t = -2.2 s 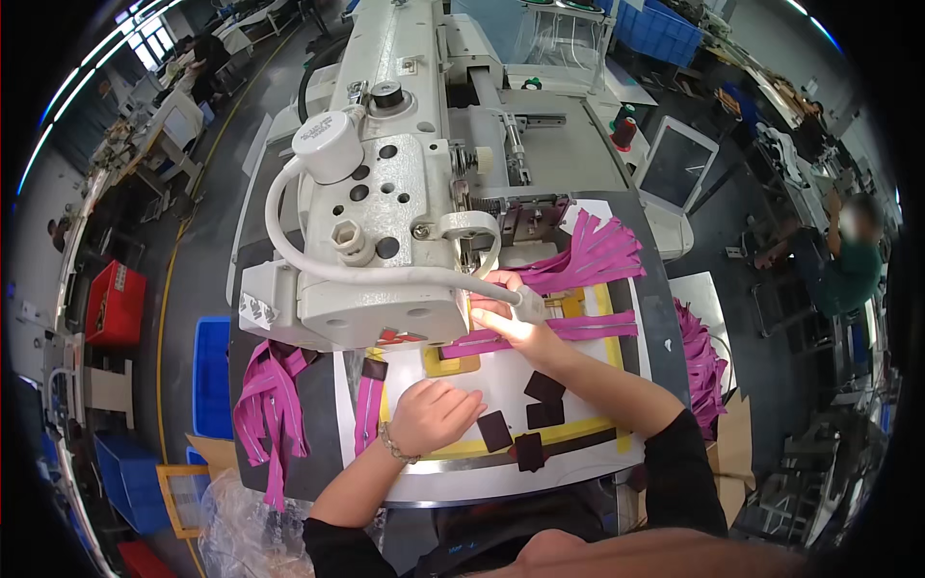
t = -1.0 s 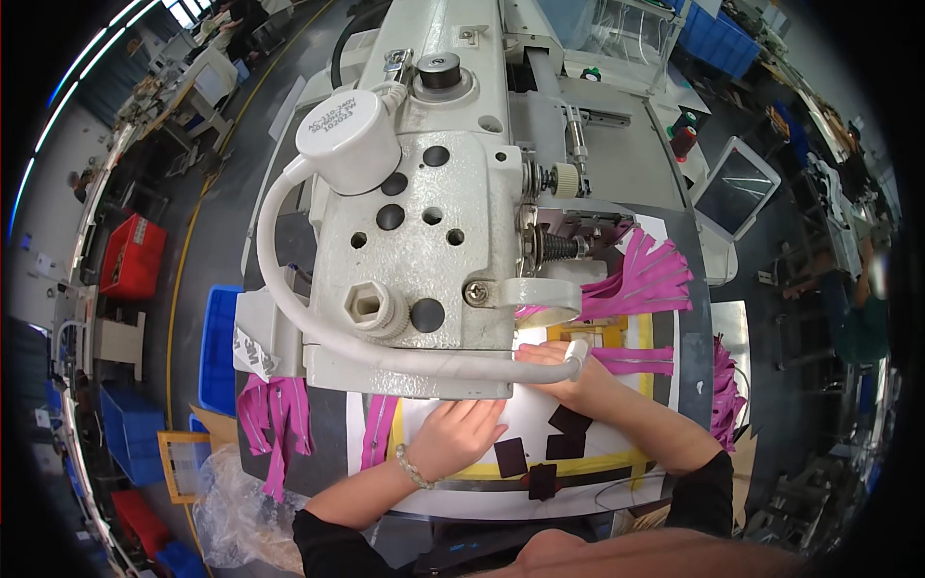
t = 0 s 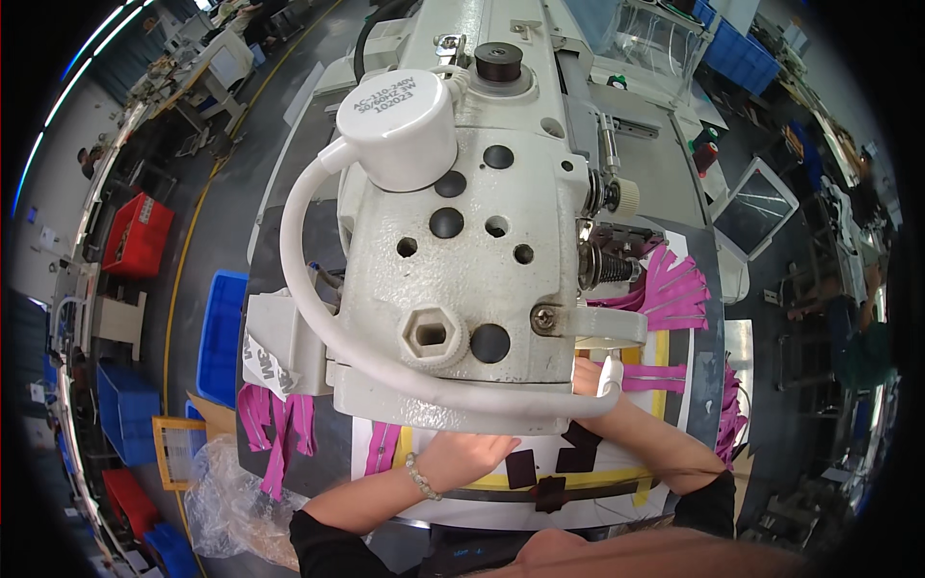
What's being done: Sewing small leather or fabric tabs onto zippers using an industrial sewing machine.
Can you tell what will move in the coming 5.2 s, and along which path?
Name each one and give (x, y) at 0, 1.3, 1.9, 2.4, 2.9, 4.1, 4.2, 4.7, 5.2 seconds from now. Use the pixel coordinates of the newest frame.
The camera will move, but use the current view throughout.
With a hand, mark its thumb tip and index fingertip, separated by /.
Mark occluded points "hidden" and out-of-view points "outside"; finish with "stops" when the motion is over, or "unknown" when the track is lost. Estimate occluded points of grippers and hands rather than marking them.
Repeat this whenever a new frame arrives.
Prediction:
pink zipper: (630, 377) (637, 376) (642, 376) (641, 374) (629, 375) (622, 374) (620, 374) (604, 370) (600, 370)
left hand: (512, 441)/(514, 411) (507, 445)/(522, 416) (513, 441)/(514, 415) (500, 433)/(504, 425) (473, 399)/(476, 383) (476, 401)/(493, 380) (478, 399)/(495, 381) (480, 398)/(483, 374) (474, 397)/(481, 368)
right hand: (550, 401)/(532, 382) (550, 404)/(532, 384) (551, 404)/(532, 386) (545, 408)/(527, 390) (555, 402)/(523, 388) (546, 402)/(522, 390) (540, 404)/(519, 390) (519, 401)/(502, 374) (517, 404)/(505, 376)

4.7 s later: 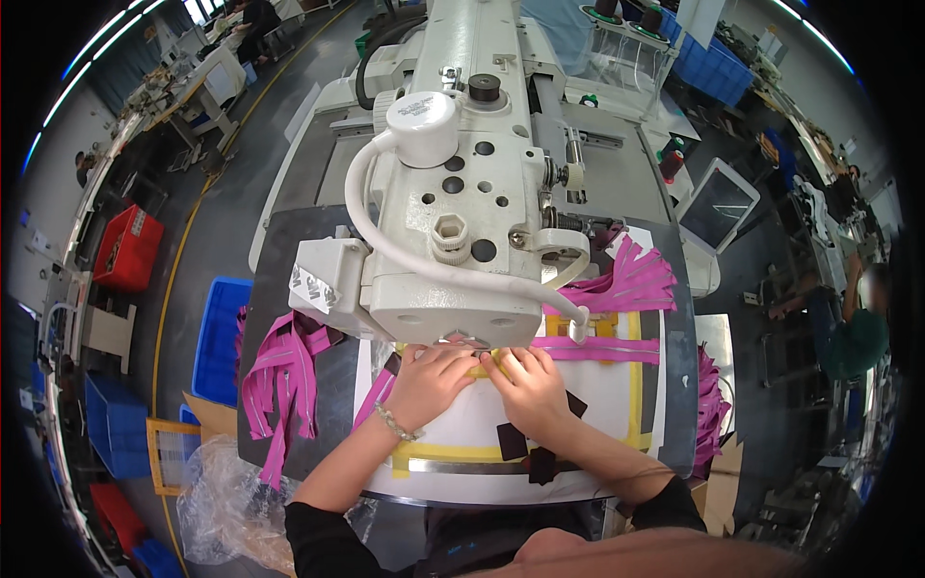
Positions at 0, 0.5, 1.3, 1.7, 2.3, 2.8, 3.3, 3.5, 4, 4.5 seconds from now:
pink zipper: (581, 348) (577, 349) (578, 345) (579, 346) (581, 339) (580, 326) (581, 323) (583, 325) (572, 340) (575, 343)
pink zipper with dark tab: (373, 400) (373, 400) (373, 400) (373, 400) (375, 424) (376, 439) (385, 443) (389, 448) (318, 335) (313, 350)
left hand: (470, 381)/(472, 358) (465, 382)/(470, 353) (460, 377)/(468, 349) (459, 378)/(467, 351) (447, 371)/(451, 342) (434, 352)/(438, 324) (442, 354)/(441, 319) (433, 381)/(424, 334) (309, 349)/(303, 307) (482, 407)/(460, 401)
right hand: (505, 382)/(490, 356) (504, 384)/(492, 358) (495, 383)/(488, 355) (494, 382)/(490, 361) (486, 398)/(489, 366) (494, 381)/(494, 354) (494, 376)/(498, 353) (493, 378)/(496, 356) (494, 378)/(495, 371) (505, 306)/(530, 269)

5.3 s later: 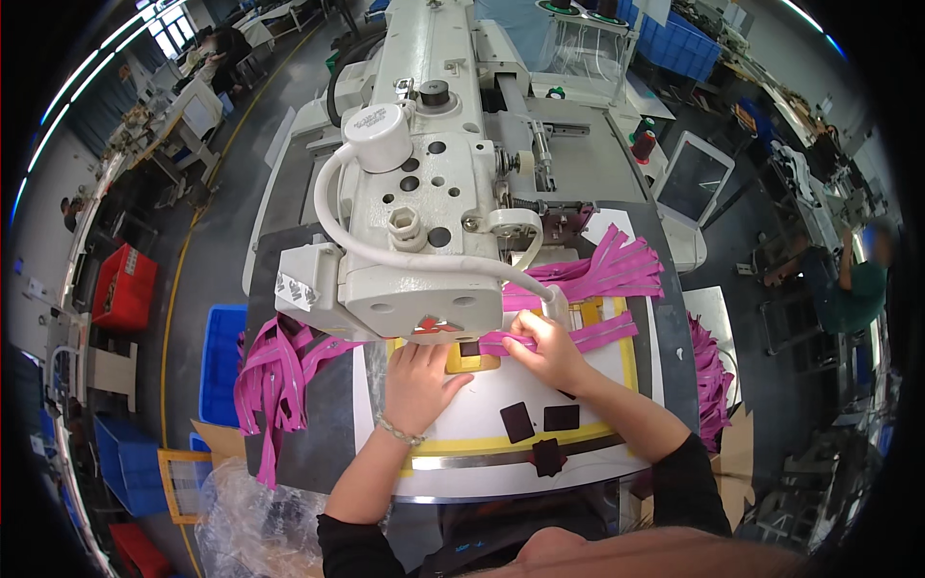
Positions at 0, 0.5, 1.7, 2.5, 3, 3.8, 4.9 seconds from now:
pink zipper: (567, 340) (554, 345) (571, 370) (574, 370) (583, 340) (542, 431) (536, 435)
left hand: (468, 379)/(449, 345) (470, 374)/(448, 341) (485, 376)/(485, 345) (485, 373)/(473, 350) (478, 368)/(457, 344) (471, 371)/(476, 373) (474, 370)/(473, 364)
right hand: (506, 341)/(518, 336) (489, 336)/(495, 337) (528, 361)/(532, 366) (526, 367)/(535, 379) (524, 327)/(528, 325) (497, 399)/(492, 414) (499, 396)/(489, 408)

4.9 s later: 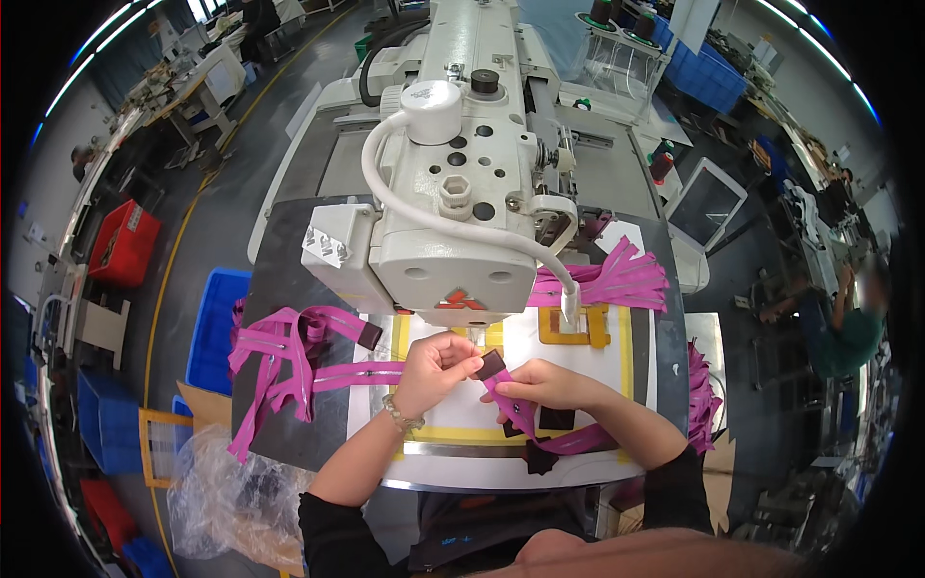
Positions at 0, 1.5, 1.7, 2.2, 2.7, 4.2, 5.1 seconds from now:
pink zipper: (532, 431) (542, 429) (546, 425) (526, 438) (525, 435) (421, 411) (304, 364)
dark leather tab with red underside: (541, 458) (541, 458) (541, 458) (541, 458) (541, 458) (528, 444) (536, 389)
left hand: (477, 360)/(477, 354) (472, 359)/(474, 344) (475, 364)/(471, 360) (480, 390)/(478, 381) (482, 387)/(488, 350) (426, 328)/(416, 322) (422, 391)/(423, 357)
right hand: (499, 389)/(486, 401) (503, 383)/(498, 403) (506, 385)/(498, 398) (493, 396)/(480, 403) (496, 388)/(481, 398) (510, 493)/(480, 473) (536, 403)/(544, 365)

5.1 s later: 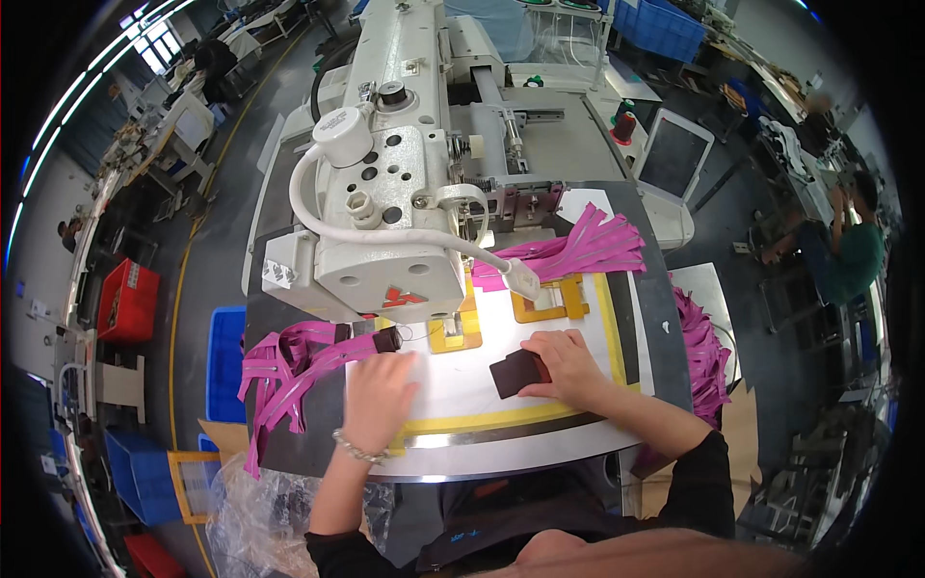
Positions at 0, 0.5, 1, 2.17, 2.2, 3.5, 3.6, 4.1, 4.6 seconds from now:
dark leather tab with red underside: (520, 370) (536, 363) (491, 362) (483, 353) stops
left hand: (411, 389)/(405, 357) (516, 382)/(511, 358) (487, 383)/(489, 367) (476, 354)/(466, 358) (476, 354)/(465, 358) (479, 362)/(475, 362) (478, 362)/(474, 363) (481, 366)/(462, 375) (477, 366)/(468, 369)
right hand: (523, 384)/(523, 346) (544, 334)/(541, 333) (490, 356)/(495, 362) (486, 365)/(485, 359) (485, 365)/(485, 359) (486, 364)/(485, 365) (487, 364)/(485, 365) stops

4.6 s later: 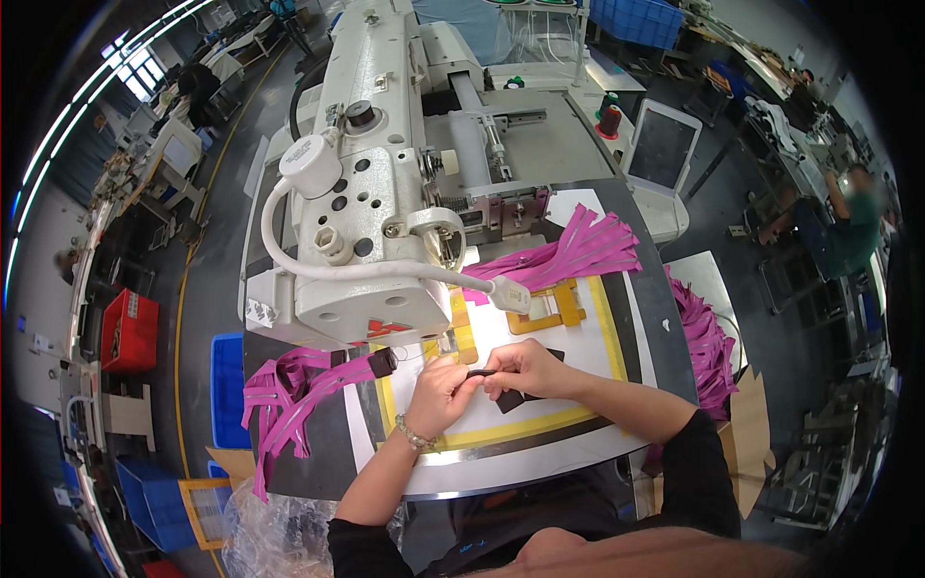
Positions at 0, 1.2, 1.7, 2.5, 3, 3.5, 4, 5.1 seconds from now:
dark leather tab with red underside: (481, 374) (475, 376) (451, 348) stops
left hand: (478, 381)/(469, 384) (471, 376)/(463, 383) (439, 361)/(433, 361) (451, 372)/(453, 360) (445, 370)/(445, 360) (455, 369)/(445, 350) (452, 376)/(447, 369) (451, 374)/(446, 372)
right hand: (488, 383)/(490, 385) (481, 378)/(488, 382) (450, 343)/(466, 351) (448, 338)/(462, 346) (482, 359)/(462, 347) (481, 358)/(457, 350) (500, 331)/(492, 314) (535, 288)/(536, 284)

